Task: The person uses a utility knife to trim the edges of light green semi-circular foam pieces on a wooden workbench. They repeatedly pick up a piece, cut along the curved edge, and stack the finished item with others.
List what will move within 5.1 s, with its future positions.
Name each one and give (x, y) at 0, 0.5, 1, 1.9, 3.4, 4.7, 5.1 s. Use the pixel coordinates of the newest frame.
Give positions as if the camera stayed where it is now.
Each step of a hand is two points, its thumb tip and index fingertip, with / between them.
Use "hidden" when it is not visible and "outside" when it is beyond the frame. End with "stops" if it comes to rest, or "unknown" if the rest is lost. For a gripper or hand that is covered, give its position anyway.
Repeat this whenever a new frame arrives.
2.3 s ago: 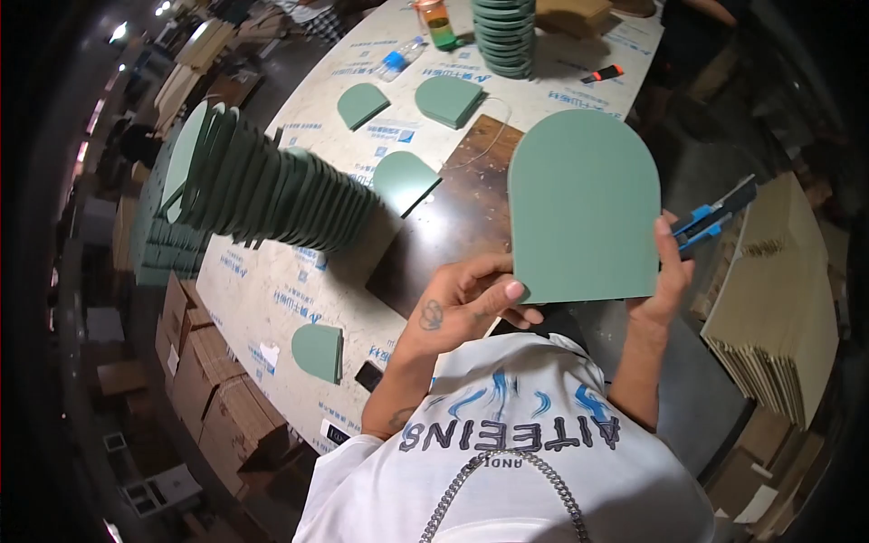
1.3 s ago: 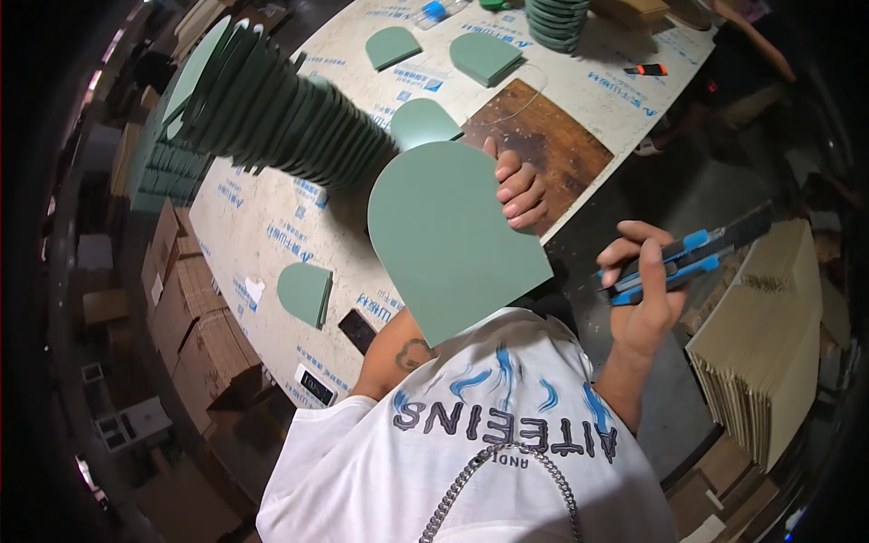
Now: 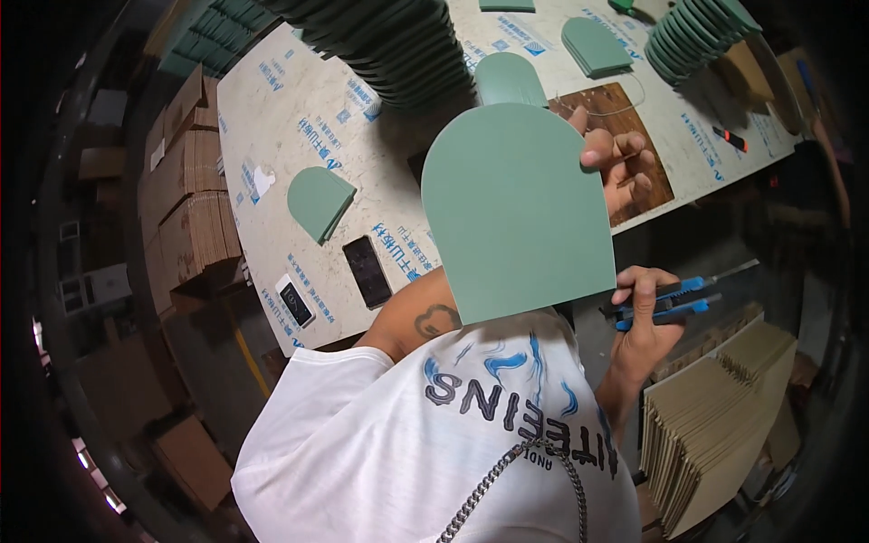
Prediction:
blue and black utility knife: (668, 299) (619, 253) (597, 231) (604, 261) (617, 312) (601, 328) (604, 315)
light green arch-shaped piece: (520, 214) (527, 215) (534, 109) (511, 72) (509, 74) (502, 37) (506, 41)
small stack of green arch-shaped pieces: (509, 81) (509, 81) (509, 81) (518, 89) (512, 81) (504, 40) (508, 45)
left hand: (574, 115)/(585, 157) (507, 177)/(543, 186) (500, 111)/(505, 110) (500, 87)/(490, 82) (547, 94)/(507, 67) (520, 62)/(512, 48) unknown
right hand: (645, 279)/(638, 273) (589, 253)/(584, 244) (582, 227)/(578, 229) (591, 257)/(587, 261) (607, 304)/(603, 306) (593, 323)/(589, 326) (597, 308)/(593, 309)

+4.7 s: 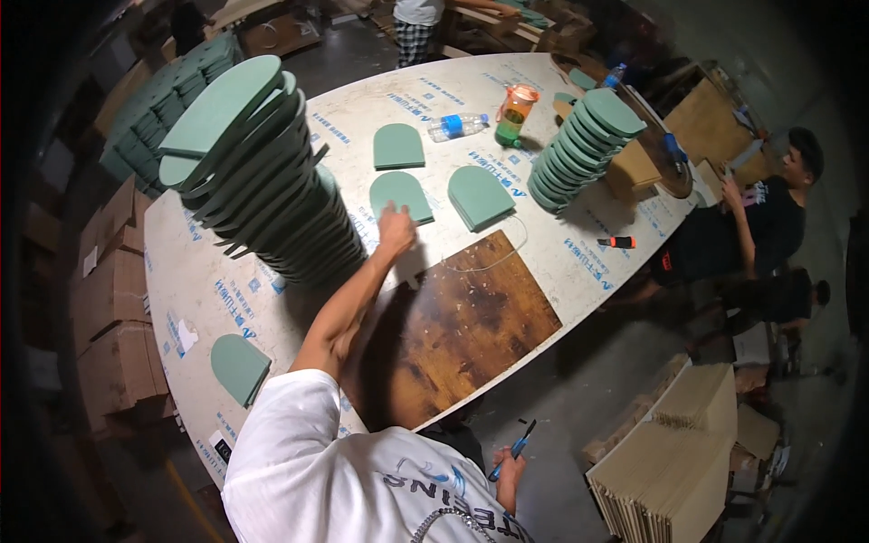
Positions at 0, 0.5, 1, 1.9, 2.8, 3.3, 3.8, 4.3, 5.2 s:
blue and black utility knife: (515, 449) (516, 437) (515, 428) (515, 449) (487, 423) (481, 429) (457, 434) (484, 411) (512, 424)
light green arch-shaped piece: (221, 106) (249, 90) (235, 79) (462, 354) (464, 367) (464, 371) (460, 373) (459, 365) (451, 352)
left hand: (416, 223)/(409, 208) (267, 68)/(234, 33) (215, 54)/(208, 69) (448, 371)/(450, 369) (473, 359)/(471, 336) (474, 359)/(472, 337) (471, 358)/(470, 335) (467, 356)/(463, 333) (444, 389)/(459, 378)
right hand: (506, 446)/(503, 449) (508, 433)/(505, 434) (508, 422)/(505, 424) (508, 442)/(504, 443) (485, 432)/(492, 422) (474, 437)/(482, 440) (455, 435)/(463, 436) (476, 404)/(481, 397) (516, 412)/(509, 414)

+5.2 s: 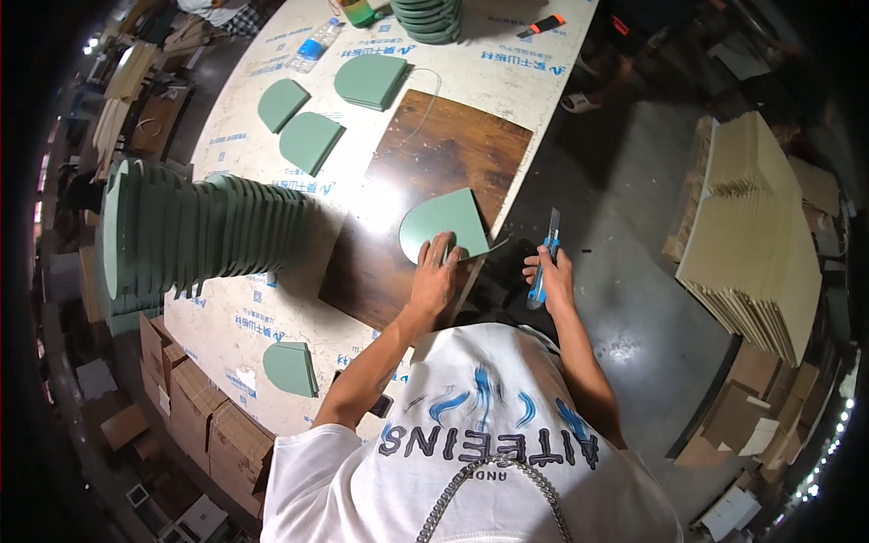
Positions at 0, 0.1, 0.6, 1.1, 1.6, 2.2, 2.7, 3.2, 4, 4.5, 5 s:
blue and black utility knife: (546, 261) (552, 274) (512, 283) (514, 288) (512, 296) (519, 291) (529, 227) (551, 247) (488, 255) (498, 258) (507, 256)
light green arch-shaped piece: (444, 227) (446, 231) (459, 242) (460, 246) (458, 248) (459, 246) (471, 258) (440, 249) (437, 224) stops
left hand: (453, 266)/(458, 246) (463, 274)/(462, 251) (465, 234)/(439, 211) (467, 236)/(441, 214) (464, 235)/(438, 215) (460, 236)/(436, 215) (455, 245)/(447, 244) (411, 273)/(409, 247) (414, 208)/(390, 203) stops
right hand: (541, 245)/(537, 252) (544, 262)/(542, 267) (508, 287)/(517, 281) (509, 296)/(521, 298) (507, 303)/(519, 302) (504, 290)/(507, 284) (508, 238)/(513, 227) (508, 246)/(511, 220) (495, 265)/(496, 247) (501, 273)/(506, 248) (510, 269)/(515, 250)

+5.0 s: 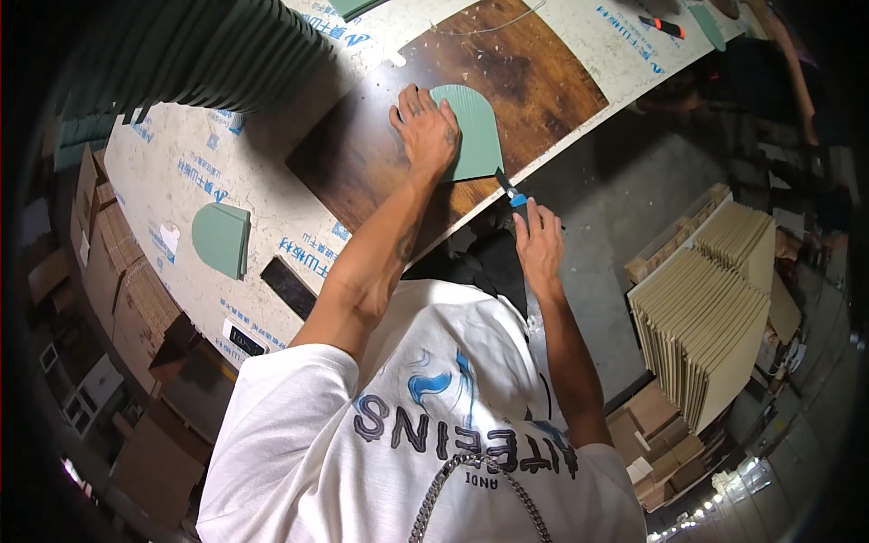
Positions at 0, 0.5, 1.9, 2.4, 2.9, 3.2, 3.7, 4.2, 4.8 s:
blue and black utility knife: (519, 204) (518, 198) (523, 145) (508, 131) (521, 111) (512, 96) (507, 89) (506, 90) (515, 84)
left hand: (445, 104)/(424, 92) (445, 106)/(427, 95) (457, 95)/(437, 78) (448, 107)/(425, 96) (448, 98)/(424, 88) (436, 113)/(414, 111) (444, 104)/(424, 104) (439, 103)/(419, 102) (426, 98)/(394, 110)
right hand: (516, 217)/(529, 201) (517, 209)/(530, 193) (523, 155)/(531, 137) (508, 140)/(518, 124) (525, 120)/(527, 102) (520, 103)/(517, 85) (519, 96)/(511, 78) (516, 99)/(509, 79) (523, 90)/(516, 71)

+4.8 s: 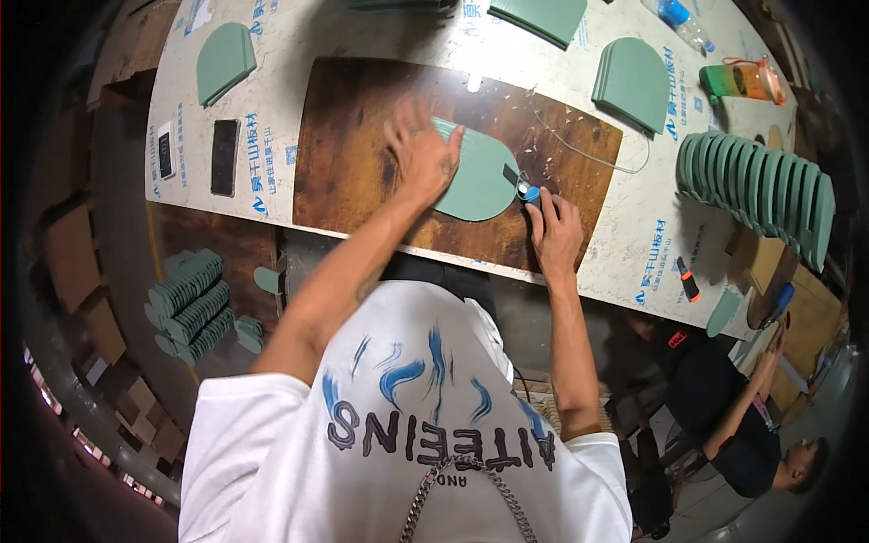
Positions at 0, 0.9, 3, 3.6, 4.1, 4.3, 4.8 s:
blue and black utility knife: (531, 195) (513, 145) (485, 307) (445, 289) (401, 253) (406, 257) (412, 251)
light green arch-shaped piece: (467, 172) (463, 165) (467, 247) (419, 166) stops
left hand: (461, 131)/(431, 111) (452, 137)/(424, 124) (460, 276)/(485, 232) (428, 121)/(435, 110) (436, 139)/(450, 118) stops
right hand: (530, 206)/(543, 189) (519, 157)/(525, 137) (479, 284)/(477, 285) (451, 296)/(441, 280) (388, 271)/(408, 264) (391, 271)/(410, 269) (399, 266)/(417, 262)

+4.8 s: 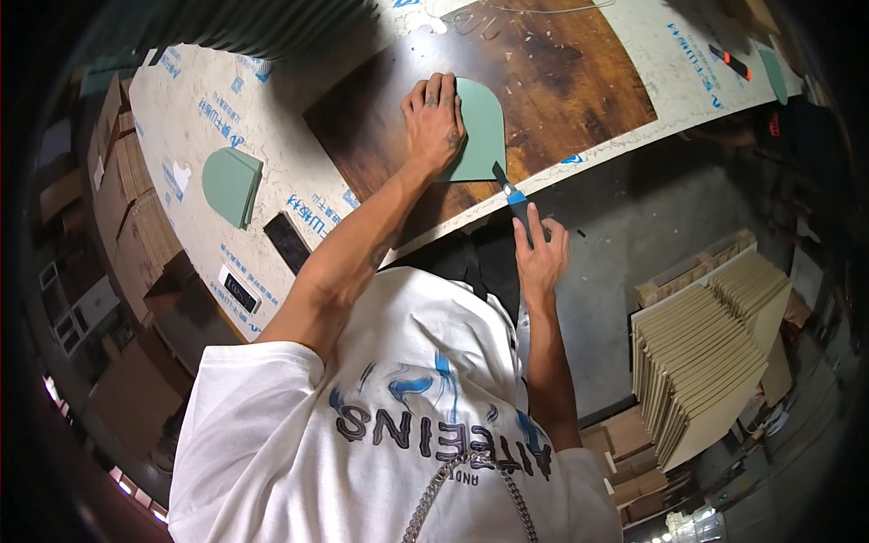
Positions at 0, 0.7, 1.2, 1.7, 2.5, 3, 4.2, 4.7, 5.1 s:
blue and black utility knife: (517, 202) (517, 128) (528, 148) (511, 102) (537, 139) (526, 104) (535, 128) (530, 104) (479, 53)
light green arch-shaped piece: (467, 130) (465, 135) (456, 137) (456, 137) (455, 122) (457, 118) (462, 103) stops
left hand: (457, 100)/(452, 74) (465, 102)/(461, 75) (450, 103)/(424, 92) (450, 105)/(426, 90) (457, 93)/(446, 75) (469, 90)/(462, 70) (457, 72)/(420, 59) (436, 80)/(419, 72) (440, 81)/(419, 71)
right hand: (517, 224)/(529, 207) (522, 153)/(531, 132) (532, 167)/(542, 147) (523, 119)/(526, 98) (542, 154)/(551, 134) (535, 122)/(541, 102) (542, 142)/(549, 120) (540, 119)/(543, 96) (493, 61)/(490, 41)

